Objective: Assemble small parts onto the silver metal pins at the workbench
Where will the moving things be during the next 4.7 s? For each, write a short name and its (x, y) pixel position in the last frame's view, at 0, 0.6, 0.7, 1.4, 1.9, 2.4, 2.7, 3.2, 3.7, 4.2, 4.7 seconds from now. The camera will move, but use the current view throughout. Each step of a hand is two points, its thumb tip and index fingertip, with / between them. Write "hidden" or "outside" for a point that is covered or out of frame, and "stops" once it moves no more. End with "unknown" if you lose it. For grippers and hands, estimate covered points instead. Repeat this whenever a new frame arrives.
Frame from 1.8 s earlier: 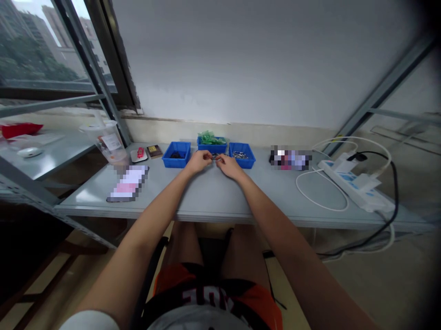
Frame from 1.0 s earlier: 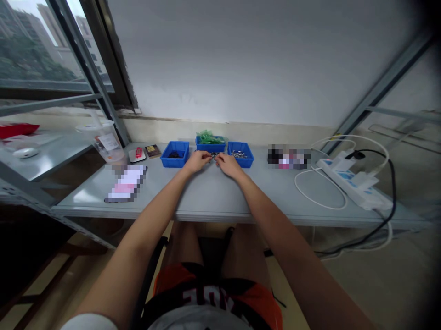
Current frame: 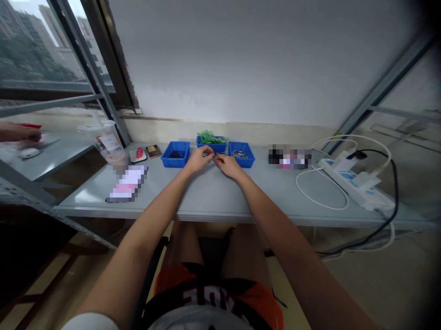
left hand: (213, 155)/(214, 155) (214, 160)/(215, 160) (213, 160)/(215, 160) (213, 164)/(215, 163) (212, 165)/(213, 163) (212, 164)/(213, 163) (212, 164)/(213, 164) (212, 165)/(213, 164) (212, 163)/(213, 162) (210, 161)/(212, 161) (215, 156)/(214, 157)

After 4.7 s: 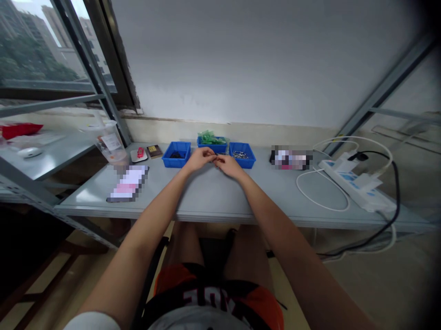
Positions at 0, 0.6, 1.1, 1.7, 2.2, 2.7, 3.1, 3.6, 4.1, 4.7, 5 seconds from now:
silver metal pin: (216, 158) (214, 156) (214, 157) (215, 157) (215, 156) (215, 156) (216, 156) (214, 157) (203, 146) (205, 153) hidden
left hand: (215, 157)/(214, 157) (213, 154)/(212, 156) (213, 160)/(214, 161) (213, 156)/(214, 156) (214, 156)/(214, 157) (214, 156)/(213, 158) (213, 156)/(214, 156) (212, 156)/(213, 157) (201, 146)/(201, 146) (203, 153)/(205, 151) (206, 165)/(210, 164)

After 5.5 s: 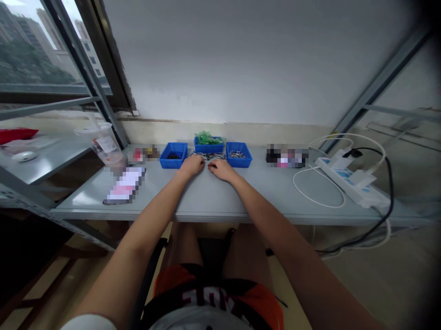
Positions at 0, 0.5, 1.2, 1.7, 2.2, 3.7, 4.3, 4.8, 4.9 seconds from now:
left hand: (203, 164)/(204, 166) (199, 162)/(203, 160) (202, 159)/(206, 157) (205, 157)/(210, 156) (210, 158)/(211, 159) stops
right hand: (210, 167)/(207, 168) (210, 166)/(208, 166) (212, 161)/(210, 154) (214, 161)/(211, 163) (216, 157)/(212, 157) (213, 154)/(211, 156) stops

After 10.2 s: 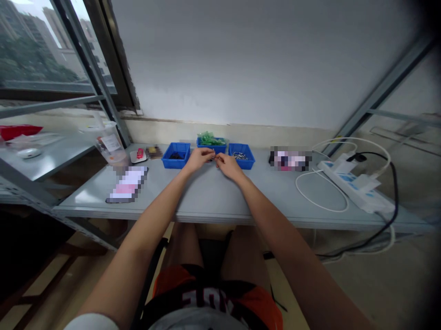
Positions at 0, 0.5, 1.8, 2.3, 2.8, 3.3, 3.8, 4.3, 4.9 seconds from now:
right hand: (215, 159)/(213, 162) (215, 160)/(213, 164) (220, 152)/(217, 152) (215, 159)/(213, 162) (214, 160)/(213, 162) (217, 155)/(215, 158) (219, 153)/(216, 155) (216, 160)/(213, 163) (220, 151)/(217, 151)

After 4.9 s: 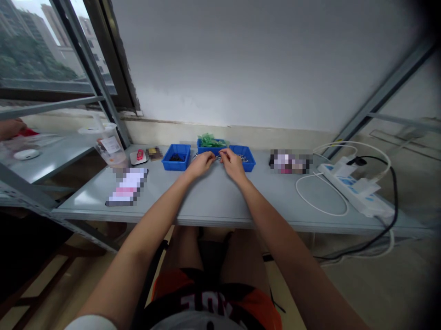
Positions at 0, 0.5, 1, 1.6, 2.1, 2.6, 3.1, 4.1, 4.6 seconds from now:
silver metal pin: (218, 158) (216, 158) (230, 149) hidden hidden hidden hidden hidden hidden
right hand: (221, 154)/(218, 154) (218, 159)/(216, 162) (232, 150)/(229, 151) (241, 145)/(241, 139) (215, 170)/(212, 170) (213, 169)/(211, 167) (214, 164)/(214, 167) stops

